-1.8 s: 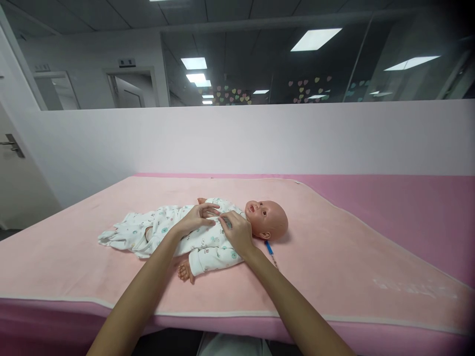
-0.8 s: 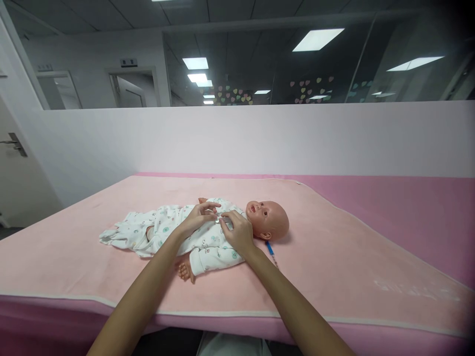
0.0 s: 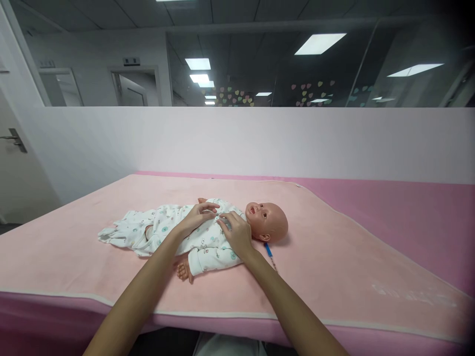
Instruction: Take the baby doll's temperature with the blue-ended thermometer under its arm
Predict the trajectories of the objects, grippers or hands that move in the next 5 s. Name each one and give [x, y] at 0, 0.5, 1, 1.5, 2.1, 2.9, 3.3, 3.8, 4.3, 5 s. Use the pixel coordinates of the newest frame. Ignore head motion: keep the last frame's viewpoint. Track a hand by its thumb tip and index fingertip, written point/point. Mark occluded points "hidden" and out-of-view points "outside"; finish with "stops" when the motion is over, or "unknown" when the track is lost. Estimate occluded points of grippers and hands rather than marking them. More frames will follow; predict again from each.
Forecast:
left hand: [217, 215]/[221, 207] [205, 218]/[210, 214] [202, 224]/[208, 217] [200, 221]/[205, 212] [200, 218]/[204, 211] [199, 222]/[207, 209] [198, 219]/[205, 206] [197, 219]/[205, 205] [198, 225]/[207, 206] [199, 224]/[208, 206]
right hand: [221, 219]/[220, 218] [221, 219]/[220, 218] [221, 219]/[221, 218] [196, 221]/[195, 215] [206, 223]/[204, 222] [205, 223]/[203, 221] [205, 221]/[204, 221] [202, 218]/[202, 218] stops

